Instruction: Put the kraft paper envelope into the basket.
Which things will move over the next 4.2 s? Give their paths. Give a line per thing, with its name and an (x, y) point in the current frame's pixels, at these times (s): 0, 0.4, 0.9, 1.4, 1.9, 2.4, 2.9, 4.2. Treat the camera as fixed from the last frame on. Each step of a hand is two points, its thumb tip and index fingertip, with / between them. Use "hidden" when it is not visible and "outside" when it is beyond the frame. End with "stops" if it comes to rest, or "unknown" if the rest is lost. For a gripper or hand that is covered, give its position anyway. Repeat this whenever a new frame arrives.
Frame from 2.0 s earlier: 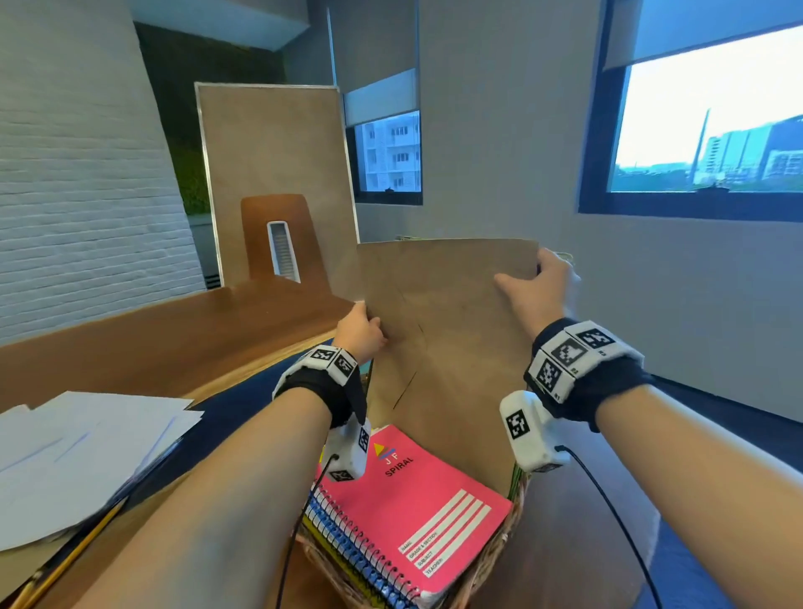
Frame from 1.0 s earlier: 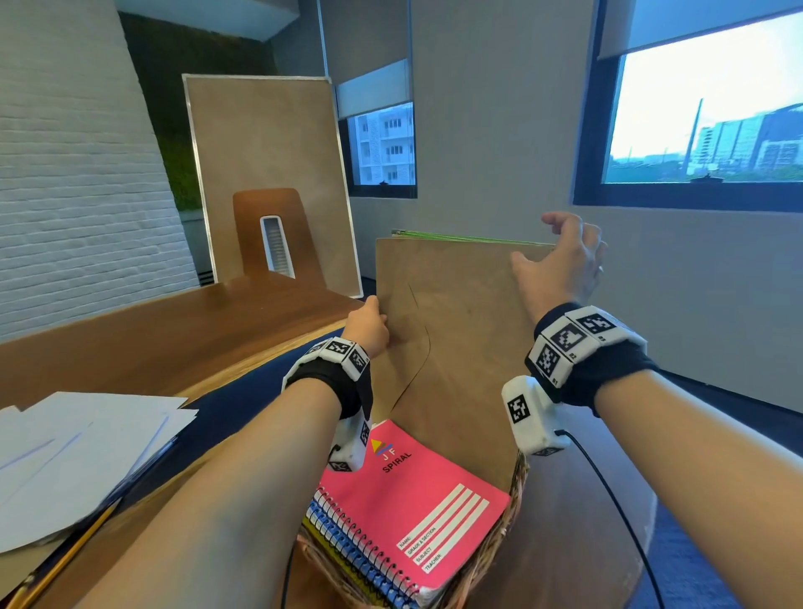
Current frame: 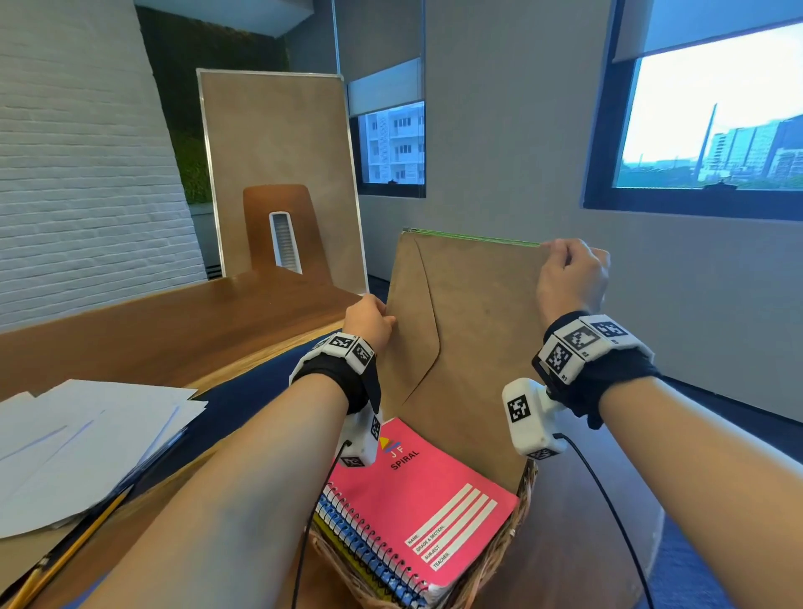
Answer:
taped kraft paper envelope: (28, 550) (28, 550) (28, 550) (28, 550) (28, 550) (28, 550) (28, 550) outside
left hand: (392, 314)/(382, 310) (370, 329)/(370, 328) (213, 363)/(212, 370) outside outside outside outside outside/(1, 468)
right hand: (565, 242)/(543, 244) (539, 247)/(547, 214) (303, 264)/(286, 250) outside (22, 539)/(27, 515) (58, 516)/(61, 510) (52, 502)/(68, 501) (27, 464)/(10, 431)

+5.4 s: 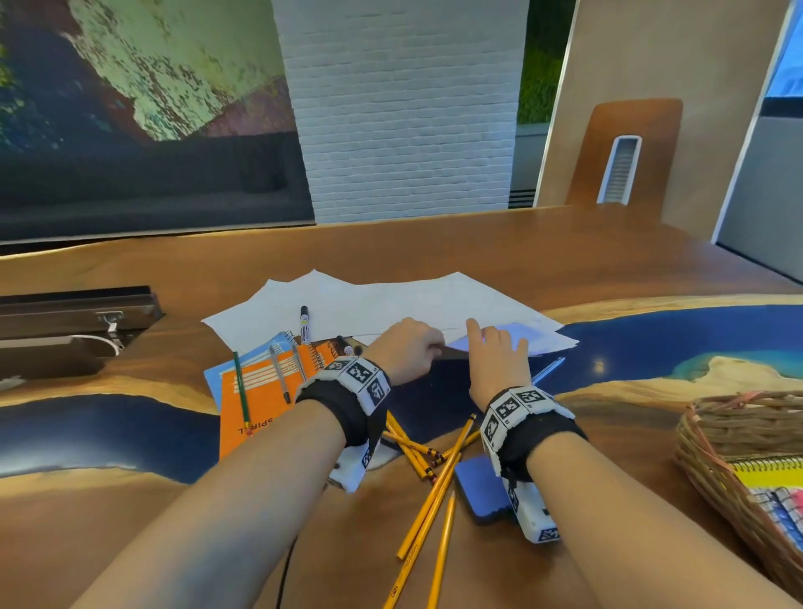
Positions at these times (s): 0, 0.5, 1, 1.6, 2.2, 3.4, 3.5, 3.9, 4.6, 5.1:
taped kraft paper envelope: (449, 353) (448, 310) (447, 255) (515, 331) (778, 137) outside outside outside outside outside
left hand: (439, 343)/(440, 349) (448, 233)/(451, 236) (330, 90)/(327, 85) (479, 140)/(467, 35) (643, 102)/(620, 89) outside outside outside outside outside
right hand: (477, 367)/(471, 311) (504, 307)/(513, 263) (561, 231)/(543, 246) (572, 278)/(573, 256) outside unknown

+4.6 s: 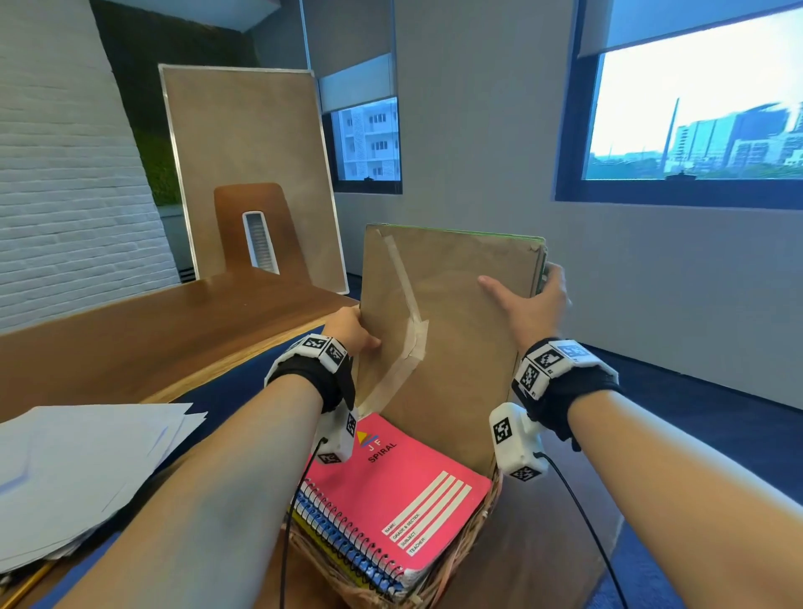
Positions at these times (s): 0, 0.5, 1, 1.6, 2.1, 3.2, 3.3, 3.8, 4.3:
left hand: (381, 340)/(369, 325) (371, 386)/(362, 375) (372, 407)/(351, 391) (361, 428)/(344, 407) (401, 441)/(364, 432) (391, 344)/(366, 329) (391, 350)/(369, 339) (383, 358)/(357, 324) (378, 381)/(354, 362)
right hand: (484, 274)/(528, 261) (475, 285)/(498, 281) (480, 278)/(494, 280) (480, 279)/(492, 283) (484, 279)/(493, 283) (478, 271)/(501, 280) stops

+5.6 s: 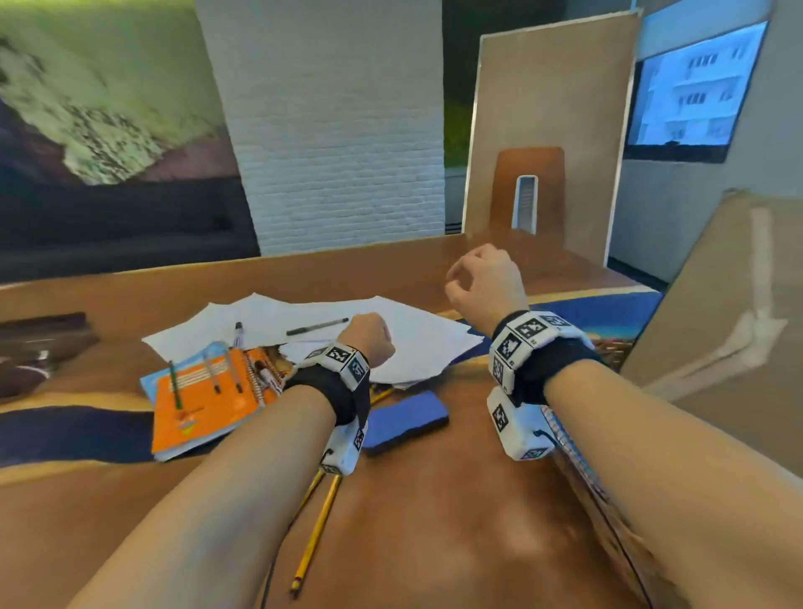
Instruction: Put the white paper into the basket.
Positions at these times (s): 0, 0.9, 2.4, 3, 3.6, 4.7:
stack of white paper: (408, 345) (408, 345) (374, 356) (375, 316) (358, 305) (355, 324)
left hand: (386, 347)/(388, 350) (342, 370)/(345, 351) (342, 353)/(349, 350) (310, 287)/(316, 294) (293, 290)/(289, 274) (298, 245)/(291, 246)
right hand: (455, 276)/(451, 276) (402, 370)/(395, 372) (386, 349)/(376, 344) (386, 279)/(421, 237) (364, 286)/(393, 271) (419, 214)/(401, 255)

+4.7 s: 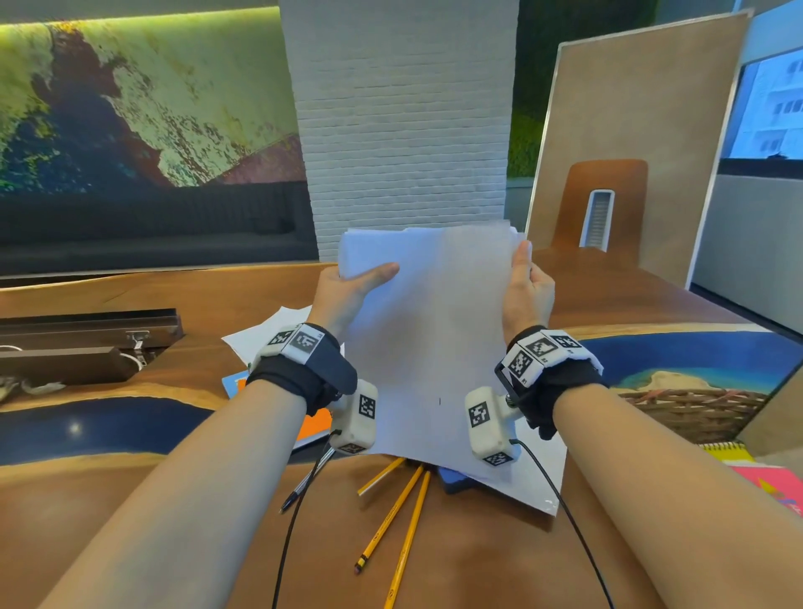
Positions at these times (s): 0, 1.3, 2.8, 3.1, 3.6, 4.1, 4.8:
stack of white paper: (433, 345) (411, 362) (428, 351) (430, 340) (426, 334) (456, 326) (756, 275)
left hand: (396, 267)/(388, 267) (467, 260)/(463, 254) (380, 266)/(383, 226) (394, 240)/(372, 234) (372, 239)/(365, 228) (398, 208)/(406, 195) (676, 247)/(661, 224)
right hand: (526, 241)/(503, 283) (429, 288)/(425, 288) (463, 320)/(468, 305) (458, 297)/(465, 281) (461, 314)/(466, 297) (489, 307)/(493, 294) (787, 272)/outside

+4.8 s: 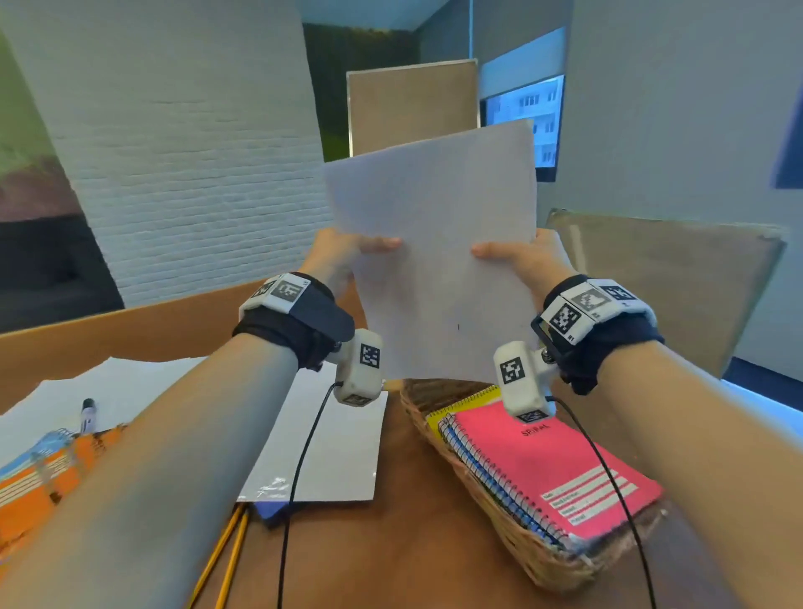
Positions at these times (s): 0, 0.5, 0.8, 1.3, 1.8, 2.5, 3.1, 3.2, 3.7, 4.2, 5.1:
stack of white paper: (439, 257) (600, 273) (617, 326) (614, 323) (615, 331) (622, 331) (627, 323) (627, 323) (627, 323) hidden hidden
white paper sheet: (320, 439) (320, 439) (320, 439) (320, 439) (320, 439) (320, 439) (320, 439) (320, 439) (320, 439) (320, 439) (220, 366)
left hand: (402, 243)/(390, 225) (545, 260)/(539, 244) (564, 301)/(564, 276) (553, 324)/(552, 305) (552, 338)/(558, 317) (555, 324)/(554, 310) (551, 272)/(537, 260) (537, 271)/(529, 264) (363, 321)/(364, 319) (173, 449)/(174, 455) (159, 433)/(143, 411)
right hand: (470, 251)/(484, 239) (616, 275)/(632, 265) (637, 280)/(658, 276) (655, 279)/(667, 283) (662, 284)/(670, 292) (667, 296)/(679, 293) (698, 255)/(745, 182) (667, 252)/(689, 191) (412, 291)/(405, 271) (225, 491)/(233, 445) (270, 363)/(256, 352)

